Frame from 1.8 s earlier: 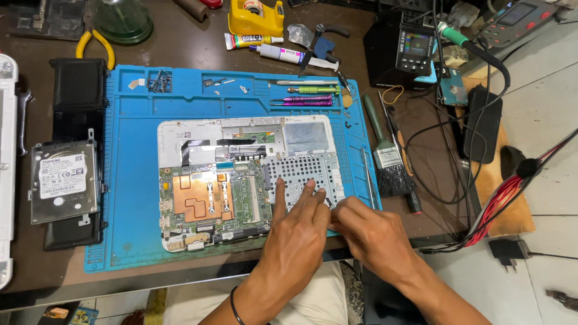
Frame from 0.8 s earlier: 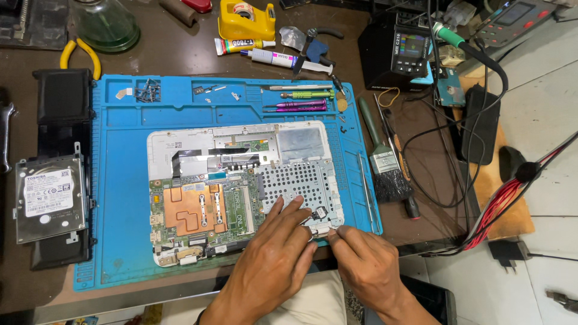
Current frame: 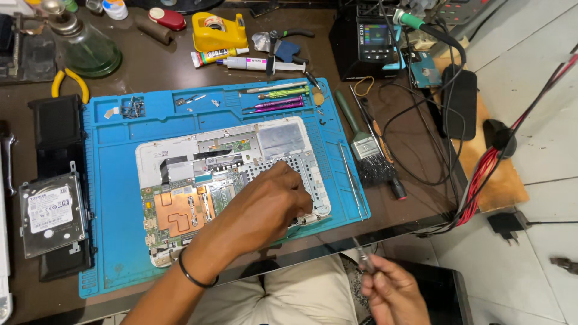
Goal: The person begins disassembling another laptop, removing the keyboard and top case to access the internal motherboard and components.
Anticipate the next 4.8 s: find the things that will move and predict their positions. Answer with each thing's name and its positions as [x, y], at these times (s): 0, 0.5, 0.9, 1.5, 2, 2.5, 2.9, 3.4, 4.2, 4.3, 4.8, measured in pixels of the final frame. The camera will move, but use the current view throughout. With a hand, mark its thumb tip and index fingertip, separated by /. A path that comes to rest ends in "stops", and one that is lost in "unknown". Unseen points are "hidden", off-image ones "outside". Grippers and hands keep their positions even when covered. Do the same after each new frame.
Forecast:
silver precision screwdriver: [364, 257] [309, 255] [309, 256] [307, 255] [305, 256] [308, 257] [304, 256] [303, 256] [316, 260] [321, 281] [198, 255]
left hand: [293, 213]/[302, 223] [296, 220]/[299, 231] [297, 219]/[299, 229] [300, 220]/[300, 229] [300, 221]/[300, 230] [303, 220]/[299, 228] [300, 219]/[299, 229] [300, 220]/[299, 228] [287, 212]/[299, 220] [258, 204]/[281, 204] [184, 272]/[172, 259]
right hand: [376, 285]/[372, 262] [321, 281]/[318, 261] [320, 283]/[317, 262] [319, 282]/[313, 261] [317, 281]/[311, 261] [308, 276]/[310, 257] [306, 274]/[301, 256] [303, 271]/[300, 244] [314, 281]/[313, 255] [314, 291]/[308, 275] [205, 266]/[191, 248]

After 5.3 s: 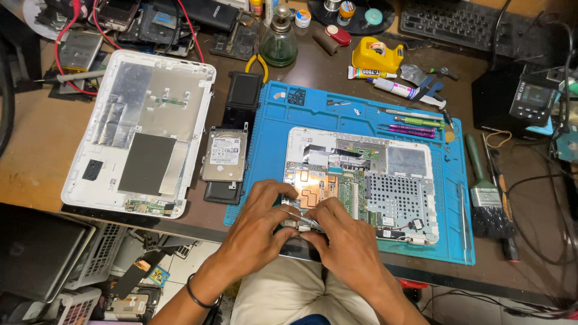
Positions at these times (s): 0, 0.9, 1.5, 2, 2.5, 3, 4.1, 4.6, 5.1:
silver precision screwdriver: [307, 221] [300, 241] [433, 262] [427, 259] [445, 280] [473, 273] [444, 194] [449, 197] [449, 197]
left hand: [295, 234]/[298, 224] [275, 240]/[289, 239] [277, 226]/[287, 219] [276, 218]/[286, 214] [307, 243]/[308, 222] [313, 238]/[316, 224] [342, 225]/[341, 224] [332, 218]/[334, 216] [340, 233]/[337, 216]
right hand: [305, 236]/[312, 224] [324, 245]/[320, 245] [414, 265]/[430, 262] [429, 277]/[438, 257] [441, 297]/[444, 274] [490, 276]/[475, 269] [448, 231]/[437, 210] [424, 232]/[417, 219] [401, 216]/[402, 210]

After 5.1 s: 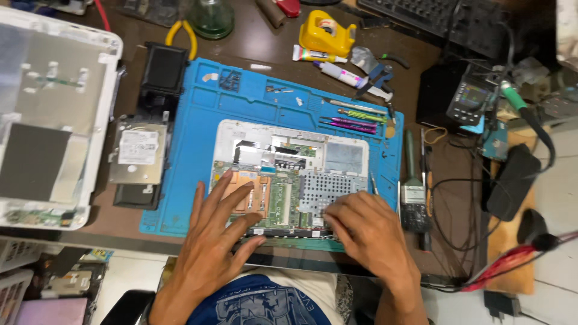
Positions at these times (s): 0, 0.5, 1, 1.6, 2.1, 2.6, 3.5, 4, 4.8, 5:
long flat metal tweezers: [399, 199] [399, 199] [398, 197] [396, 203] [410, 212] [356, 231] [339, 234] [335, 239] [335, 232] [334, 228]
left hand: [265, 242]/[264, 224] [265, 247]/[262, 223] [266, 241]/[262, 227] [247, 228]/[252, 222] [252, 234]/[253, 226] [282, 240]/[275, 235] [281, 243]/[272, 237] stops
right hand: [329, 222]/[331, 215] [394, 220]/[401, 220] [398, 221]/[397, 219] [402, 232]/[404, 226] [408, 241]/[419, 240] [336, 243]/[342, 236] [315, 245]/[319, 240] [310, 247]/[309, 241] [309, 239]/[307, 241] [311, 237]/[311, 235]

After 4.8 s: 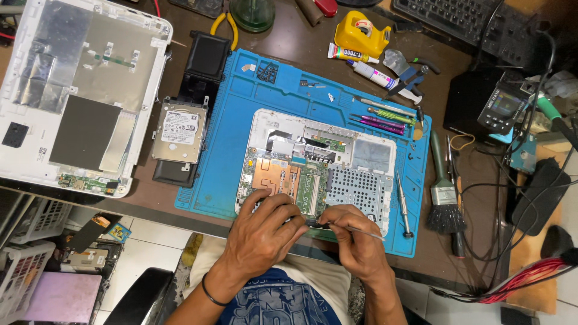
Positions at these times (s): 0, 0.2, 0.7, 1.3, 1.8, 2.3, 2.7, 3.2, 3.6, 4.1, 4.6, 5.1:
long flat metal tweezers: [356, 230] [355, 226] [353, 222] [351, 227] [352, 222] [385, 216] [382, 203] [375, 194] [348, 220] [331, 210] [337, 217] [422, 206]
left hand: [309, 227]/[301, 225] [309, 227]/[300, 226] [309, 228]/[299, 226] [309, 228]/[300, 225] [310, 228]/[301, 225] [310, 227]/[301, 226] [310, 229]/[302, 225] [309, 228]/[301, 228] [308, 228]/[301, 226] [307, 227]/[301, 225] [308, 227]/[300, 226] [261, 224]/[257, 218]
right hand: [338, 229]/[335, 231] [340, 228]/[341, 225] [338, 227]/[339, 224] [337, 228]/[338, 226] [337, 225]/[338, 223] [357, 225]/[366, 220] [361, 220]/[368, 208] [353, 212]/[358, 204] [343, 232]/[342, 223] [332, 226]/[340, 221] [333, 230]/[343, 231] [399, 217]/[384, 220]

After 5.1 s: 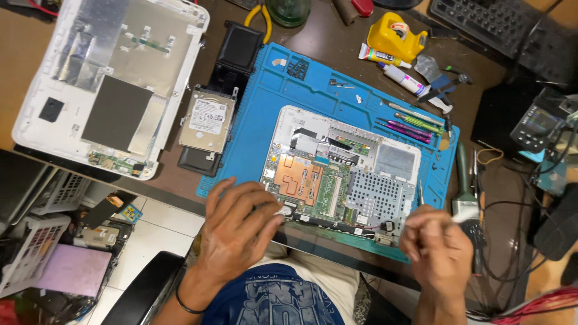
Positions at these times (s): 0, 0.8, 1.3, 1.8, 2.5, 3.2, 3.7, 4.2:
long flat metal tweezers: [452, 219] [367, 239] [358, 232] [359, 231] [356, 232] [352, 234] [375, 232] [351, 244]
left hand: [284, 220]/[281, 214] [287, 213]/[299, 212] [285, 215]/[301, 210] [286, 216]/[298, 213] [291, 212]/[298, 213] [290, 212]/[297, 212] [283, 222]/[281, 220] [284, 204]/[286, 200]
right hand: [426, 229]/[408, 230] [349, 238]/[342, 229] [338, 232]/[335, 225] [339, 229]/[336, 224] [338, 232]/[334, 228] [334, 231]/[330, 227] [364, 233]/[358, 222] [329, 242]/[326, 230]

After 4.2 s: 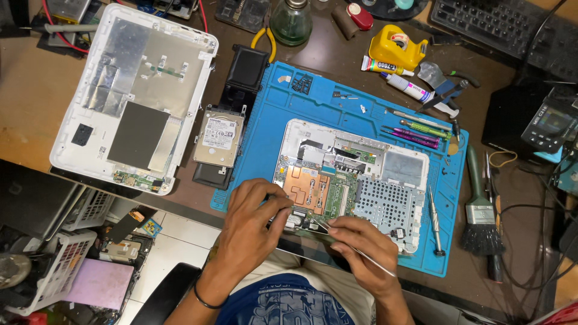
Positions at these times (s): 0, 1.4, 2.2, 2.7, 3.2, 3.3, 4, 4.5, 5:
long flat metal tweezers: [357, 251] [350, 251] [344, 254] [346, 253] [354, 252] [370, 245] [357, 218] [357, 204] [401, 255]
right hand: [335, 249]/[332, 238] [328, 247]/[325, 240] [325, 248]/[321, 242] [328, 246]/[323, 239] [334, 246]/[332, 237] [347, 244]/[346, 232] [340, 221]/[334, 220] [342, 205]/[336, 209] [374, 242]/[365, 226]

